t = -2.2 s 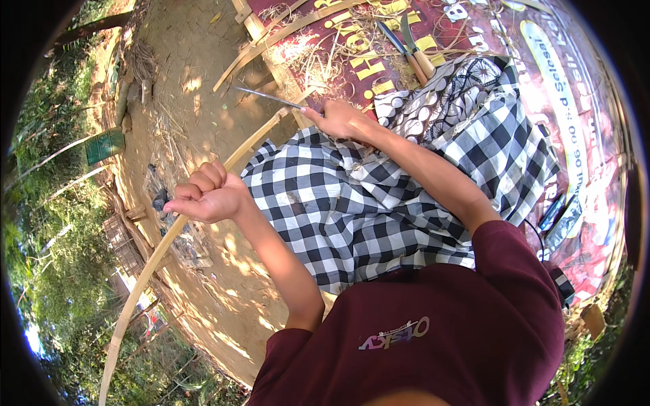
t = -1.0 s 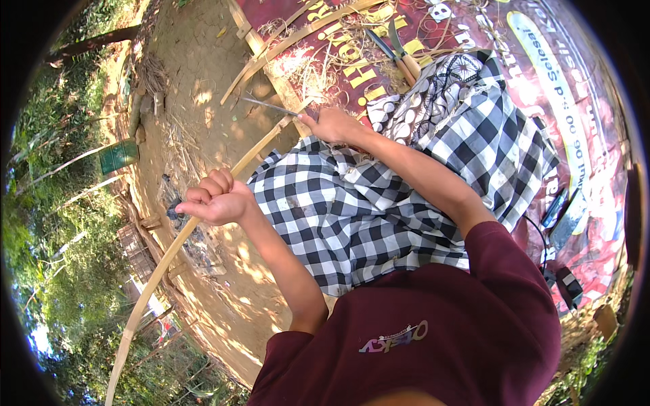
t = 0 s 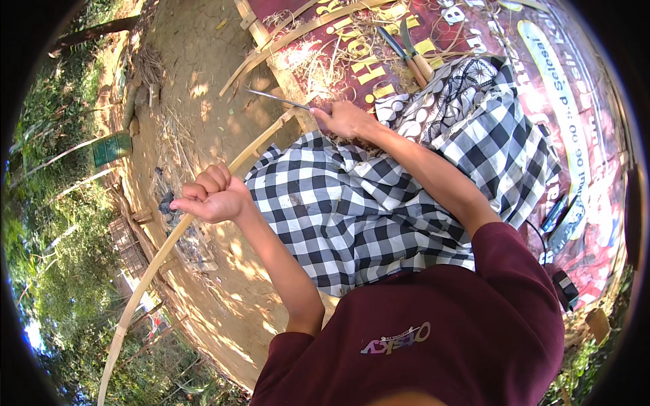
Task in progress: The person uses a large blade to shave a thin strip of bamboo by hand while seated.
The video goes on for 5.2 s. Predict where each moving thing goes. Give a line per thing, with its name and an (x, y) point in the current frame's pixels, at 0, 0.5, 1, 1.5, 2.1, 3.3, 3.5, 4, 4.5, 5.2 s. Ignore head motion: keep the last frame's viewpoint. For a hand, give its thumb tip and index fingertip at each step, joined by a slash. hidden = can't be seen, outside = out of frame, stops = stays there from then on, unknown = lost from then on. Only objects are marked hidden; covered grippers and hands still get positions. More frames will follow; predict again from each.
large machete with a reddish handle: (292, 104) (274, 119) (277, 110) (273, 112) (272, 111) (264, 121) (297, 94) (294, 94) (278, 106) (291, 97)
right hand: (311, 109)/(338, 122) (295, 125)/(326, 134) (299, 114)/(326, 126) (296, 116)/(326, 125) (291, 115)/(324, 129) (293, 123)/(322, 130) (310, 105)/(333, 122) (309, 103)/(334, 119) (296, 112)/(327, 128) (309, 109)/(338, 123)

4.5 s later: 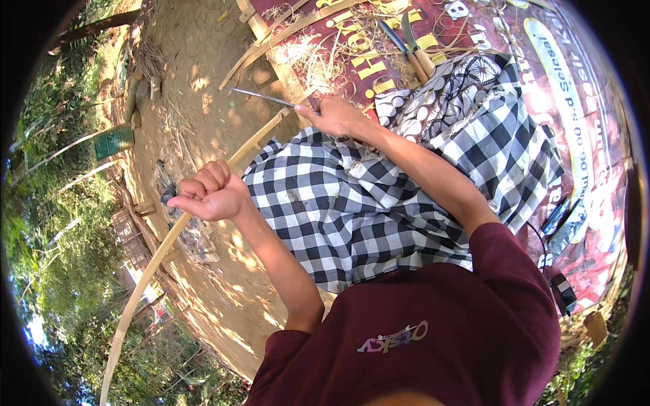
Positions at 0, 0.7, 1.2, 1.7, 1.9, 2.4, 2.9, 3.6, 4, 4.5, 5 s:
long thin bamboo strip: (179, 226) (187, 227) (188, 230) (189, 226) (185, 222) (187, 217) (183, 220) (186, 219) (170, 187) (164, 134) (168, 107)
large machete with a reddish handle: (278, 100) (292, 91) (289, 98) (286, 100) (281, 102) (295, 88) (311, 86) (293, 98) (329, 87) (340, 57) (374, 56)
left hand: (164, 206)/(203, 197) (171, 207)/(209, 200) (172, 212)/(208, 203) (171, 209)/(209, 200) (169, 205)/(207, 196) (172, 200)/(212, 191) (170, 199)/(208, 190) (170, 199)/(207, 191) (173, 156)/(209, 154) (206, 100)/(227, 108) (201, 131)/(214, 122)
right hand: (296, 107)/(328, 123) (310, 103)/(340, 118) (311, 106)/(342, 120) (307, 110)/(339, 121) (306, 108)/(337, 120) (311, 102)/(339, 118) (319, 99)/(345, 110) (308, 111)/(338, 119) (328, 103)/(350, 110) (344, 85)/(354, 99) (389, 118)/(384, 128)

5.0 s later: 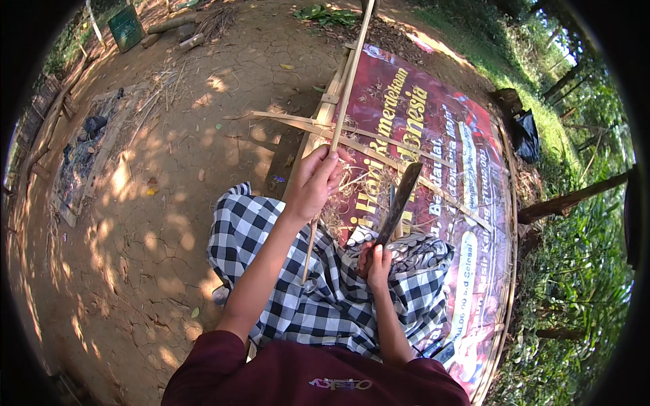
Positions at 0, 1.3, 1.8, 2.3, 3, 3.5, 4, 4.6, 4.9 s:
long thin bamboo strip: (341, 117) (387, 192) (377, 189) (369, 220) (379, 212) (384, 200) (377, 205) (364, 211) (363, 214)
large machete with a reddish handle: (397, 208) (365, 205) (335, 235) (340, 239) (333, 245) (330, 248) (341, 241) (338, 247) (337, 248)
left hand: (333, 154)/(346, 161) (338, 235)/(339, 248) (335, 236)/(338, 247) (340, 260)/(346, 255) (337, 275)/(339, 272) (344, 264)/(343, 265) (323, 273)/(325, 291) (308, 277)/(303, 280) (296, 261)/(291, 250)
right hand: (378, 244)/(363, 248) (376, 234)/(395, 237) (350, 250)/(371, 247) (355, 251)/(378, 251) (352, 268)/(373, 265) (354, 267)/(377, 261) (361, 262)/(380, 262) (356, 263)/(377, 264) (354, 264)/(377, 264)

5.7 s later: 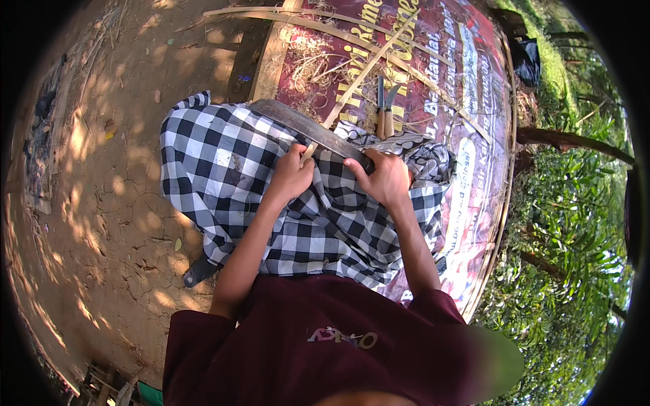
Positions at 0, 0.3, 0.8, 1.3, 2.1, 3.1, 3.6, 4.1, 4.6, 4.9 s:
long thin bamboo strip: (355, 86) (368, 73) (366, 22) (433, 24) (417, 19) (404, 47) (382, 53) (386, 65) (387, 82) (382, 110)
large machete with a reddish handle: (320, 135) (329, 129) (352, 134) (352, 100) (353, 81) (326, 109) (499, 67) (349, 95) (410, 69) (344, 130)
left hand: (309, 160)/(308, 156) (328, 134)/(331, 145) (315, 80)/(316, 100) (344, 98)/(346, 109) (348, 91)/(349, 101) (330, 126)/(332, 129) (311, 140)/(311, 144) (315, 137)/(313, 145) (310, 159)/(303, 175) (308, 190)/(300, 205)
right hand: (344, 162)/(370, 166) (354, 162)/(373, 166) (373, 169)/(388, 172) (377, 126)/(411, 125) (379, 106)/(413, 99) (351, 130)/(382, 129) (497, 81)/(498, 113) (374, 121)/(399, 122) (424, 100)/(434, 118) (369, 148)/(397, 146)

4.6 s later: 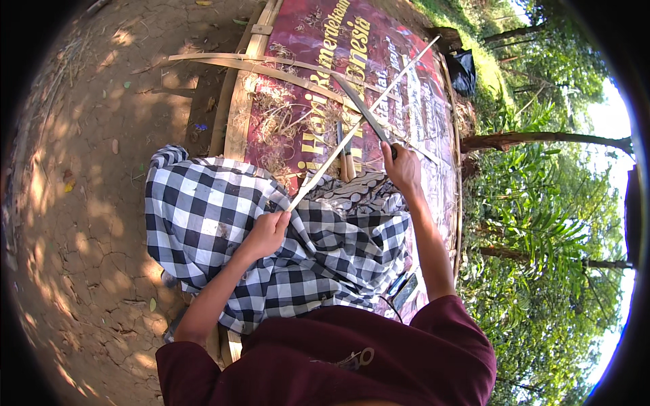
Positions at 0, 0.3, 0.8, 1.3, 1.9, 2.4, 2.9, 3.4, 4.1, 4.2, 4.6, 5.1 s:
long thin bamboo strip: (352, 132) (350, 159) (364, 158) (370, 154) (370, 161) (371, 166) (392, 159) (375, 163) (375, 164) (381, 169) (371, 152) (379, 166)
large machete with a reddish handle: (368, 115) (315, 179) (313, 198) (328, 184) (331, 215) (386, 143) (386, 150) (337, 200) (420, 131) (413, 137) (355, 180) (353, 190)
left hand: (289, 211)/(282, 226) (293, 239)/(286, 253) (300, 258)/(292, 271) (309, 259)/(300, 275) (312, 268)/(303, 285) (311, 270)/(299, 287) (311, 278)/(299, 293) (311, 266)/(300, 278) (304, 270)/(293, 282) (305, 270)/(294, 281) (308, 252)/(296, 264) (310, 254)/(300, 265)
right hand: (382, 143)/(390, 156) (340, 193)/(362, 187) (345, 216)/(368, 204) (357, 210)/(377, 202) (364, 226)/(384, 210) (392, 188)/(403, 192) (408, 194)/(407, 188) (363, 229)/(382, 215) (421, 165)/(420, 176) (424, 174)/(420, 182) (377, 208)/(398, 201) (377, 219)/(395, 214)

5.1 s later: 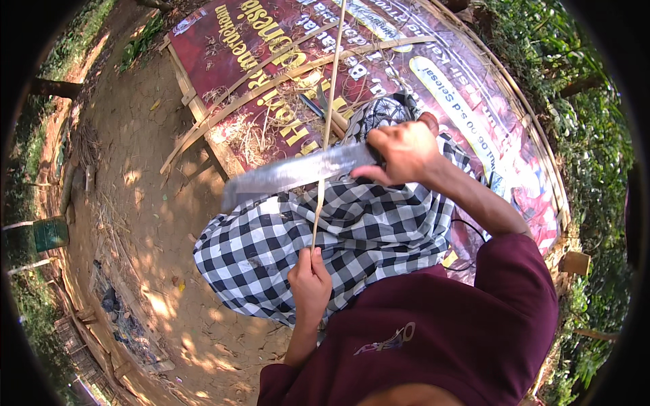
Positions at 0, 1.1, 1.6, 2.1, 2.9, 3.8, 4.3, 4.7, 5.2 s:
long thin bamboo strip: (329, 117) (347, 113) (356, 116) (359, 123) (343, 130) (334, 144) (333, 142) (344, 135) (362, 166)
large machete with a reddish handle: (310, 168) (310, 141) (318, 134) (396, 24) (339, 103) (319, 131) (309, 194) (319, 145) (376, 76)
left hand: (317, 248)/(317, 261) (325, 244)/(323, 252) (328, 251)/(327, 257) (326, 267)/(325, 275) (325, 271)/(323, 285) (308, 276)/(308, 291) (306, 269)/(303, 284) (310, 274)/(306, 289) (296, 284)/(293, 289)
right hand: (354, 176)/(385, 147) (351, 154)/(386, 135) (362, 150)/(394, 129) (422, 55)/(441, 72) (378, 124)/(397, 122) (356, 138)/(383, 121) (342, 191)/(362, 162) (353, 159)/(379, 151) (396, 89)/(423, 107)

